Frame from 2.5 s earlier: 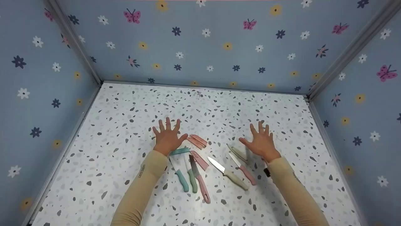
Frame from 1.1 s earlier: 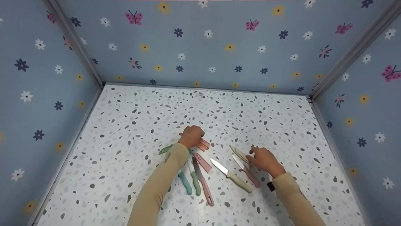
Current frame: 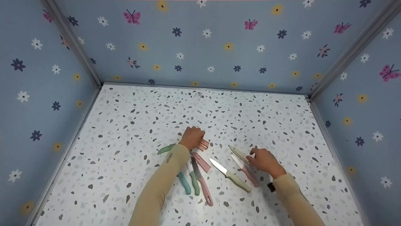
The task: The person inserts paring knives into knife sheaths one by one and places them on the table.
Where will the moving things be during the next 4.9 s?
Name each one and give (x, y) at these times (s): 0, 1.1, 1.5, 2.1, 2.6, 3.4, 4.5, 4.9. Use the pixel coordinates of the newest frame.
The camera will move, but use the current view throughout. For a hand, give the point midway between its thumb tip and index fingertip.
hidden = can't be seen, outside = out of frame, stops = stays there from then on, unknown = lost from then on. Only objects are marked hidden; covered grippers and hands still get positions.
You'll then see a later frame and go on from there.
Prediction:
salmon-pink knife sheath: (203, 142) (193, 139) (184, 146) (179, 147) (183, 149) (202, 148) (205, 150) (206, 151)
pink-handled paring knife with white blade: (244, 169) (243, 169) (243, 168) (243, 169) (243, 167) (235, 152) (230, 150) (230, 150)
left hand: (197, 135) (185, 137) (178, 143) (175, 144) (179, 146) (196, 146) (199, 149) (199, 149)
right hand: (243, 154) (243, 166) (241, 169) (239, 168) (239, 164) (230, 147) (225, 148) (225, 149)

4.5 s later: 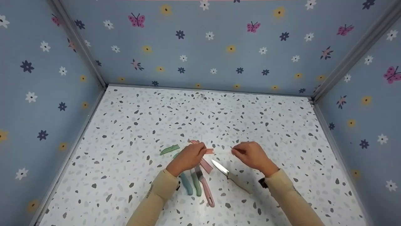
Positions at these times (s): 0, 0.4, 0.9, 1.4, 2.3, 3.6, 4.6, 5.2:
salmon-pink knife sheath: (207, 151) (208, 152) (210, 153) (211, 153) (213, 154) (214, 154) (213, 153) (212, 150)
pink-handled paring knife with white blade: (232, 151) (232, 152) (231, 152) (229, 152) (228, 153) (224, 153) (222, 153) (225, 150)
right hand: (227, 149) (227, 150) (227, 152) (224, 151) (224, 152) (222, 153) (216, 151) (220, 148)

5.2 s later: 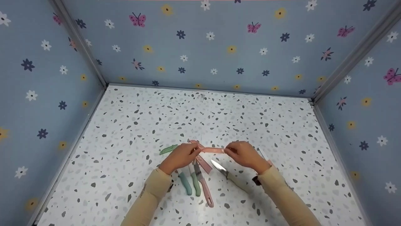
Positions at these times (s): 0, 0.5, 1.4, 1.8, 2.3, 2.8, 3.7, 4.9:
salmon-pink knife sheath: (212, 150) (220, 138) (222, 123) (222, 120) (219, 117) (217, 115) stops
pink-handled paring knife with white blade: (224, 151) (232, 142) (230, 130) (227, 128) (222, 125) (217, 124) stops
left hand: (194, 150) (177, 154) (174, 156) (173, 158) (174, 158) (174, 159) (171, 159) (171, 151)
right hand: (220, 148) (229, 141) (228, 129) (224, 127) (219, 126) (215, 125) (212, 123) (225, 151)

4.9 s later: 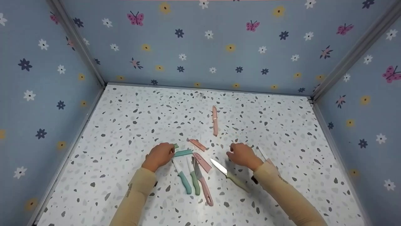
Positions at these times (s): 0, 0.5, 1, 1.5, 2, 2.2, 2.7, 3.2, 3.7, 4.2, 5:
teal knife sheath: (183, 153) (186, 152) (187, 152) (184, 151) (172, 146) (168, 144) (164, 142) (164, 142) (162, 142) (160, 142) (165, 140)
teal-handled paring knife: (180, 173) (180, 173) (180, 173) (180, 173) (180, 173) (180, 173) (180, 173) (180, 173) (178, 175) (177, 177) (193, 160)
left hand: (170, 151) (179, 149) (180, 149) (177, 148) (165, 146) (162, 145) (159, 143) (158, 144) (156, 143) (155, 143) (160, 139)
right hand: (225, 150) (228, 156) (226, 160) (221, 160) (203, 166) (195, 169) (183, 176) (182, 179) (181, 179) (180, 181) (196, 161)

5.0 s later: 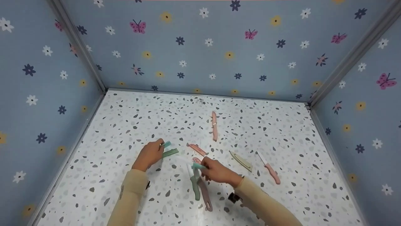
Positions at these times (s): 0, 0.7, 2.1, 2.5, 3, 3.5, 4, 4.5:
teal knife sheath: (165, 145) (186, 148) (197, 153) (199, 154) (201, 154) (203, 155) (206, 155) (207, 155)
teal-handled paring knife: (194, 165) (214, 155) (219, 153) (221, 153) (220, 153) stops
left hand: (161, 144) (179, 146) (192, 150) (194, 151) (196, 151) (197, 152) stops
right hand: (196, 166) (213, 155) (220, 153) stops

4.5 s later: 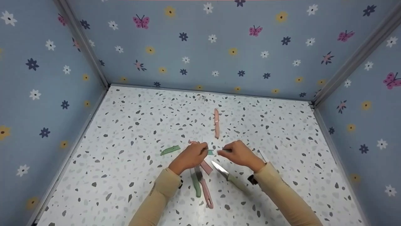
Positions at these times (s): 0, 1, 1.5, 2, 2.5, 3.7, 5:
teal knife sheath: (209, 153) (208, 149) (207, 145) (220, 132) (229, 126) (226, 121) (222, 116)
teal-handled paring knife: (219, 152) (216, 148) (220, 146) (232, 136) (238, 131) (231, 128) (224, 124)
left hand: (202, 149) (201, 147) (193, 144) (182, 146) (176, 147) (171, 148) (173, 154)
right hand: (220, 151) (214, 149) (220, 145) (230, 137) (237, 131) (229, 131) (219, 126)

